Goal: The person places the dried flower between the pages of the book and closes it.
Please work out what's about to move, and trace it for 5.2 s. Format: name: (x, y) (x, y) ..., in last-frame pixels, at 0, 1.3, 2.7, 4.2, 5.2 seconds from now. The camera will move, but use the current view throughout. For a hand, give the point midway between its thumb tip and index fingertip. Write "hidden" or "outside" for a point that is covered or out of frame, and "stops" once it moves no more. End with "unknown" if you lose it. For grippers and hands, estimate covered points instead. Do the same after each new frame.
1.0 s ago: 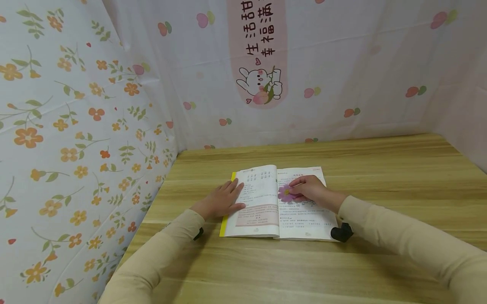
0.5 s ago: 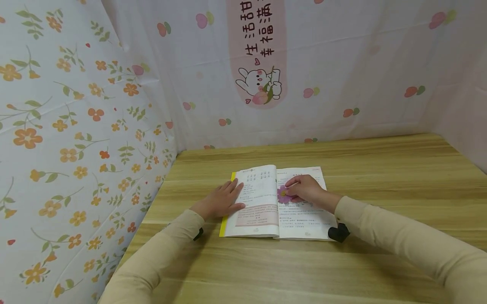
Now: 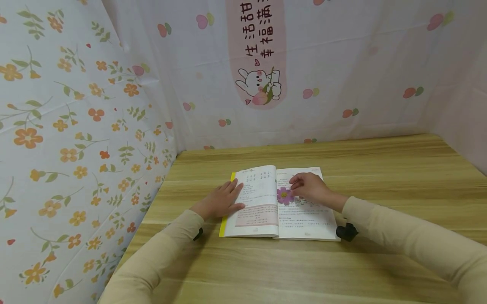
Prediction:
book with yellow cover: (277, 203) (278, 203) (280, 200) (302, 197) (304, 200)
left hand: (246, 195) (246, 194) (252, 171) (334, 174) (311, 200)
right hand: (294, 189) (326, 213) (328, 214) (331, 215) (330, 193)

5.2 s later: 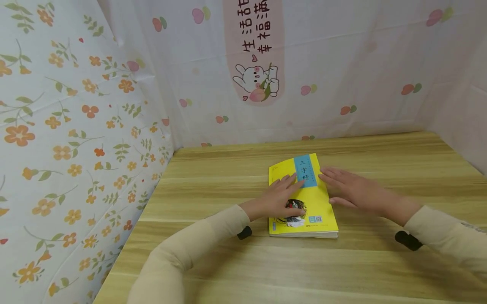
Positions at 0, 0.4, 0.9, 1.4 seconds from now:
right hand: (327, 190) (319, 214) (317, 220) (317, 218)

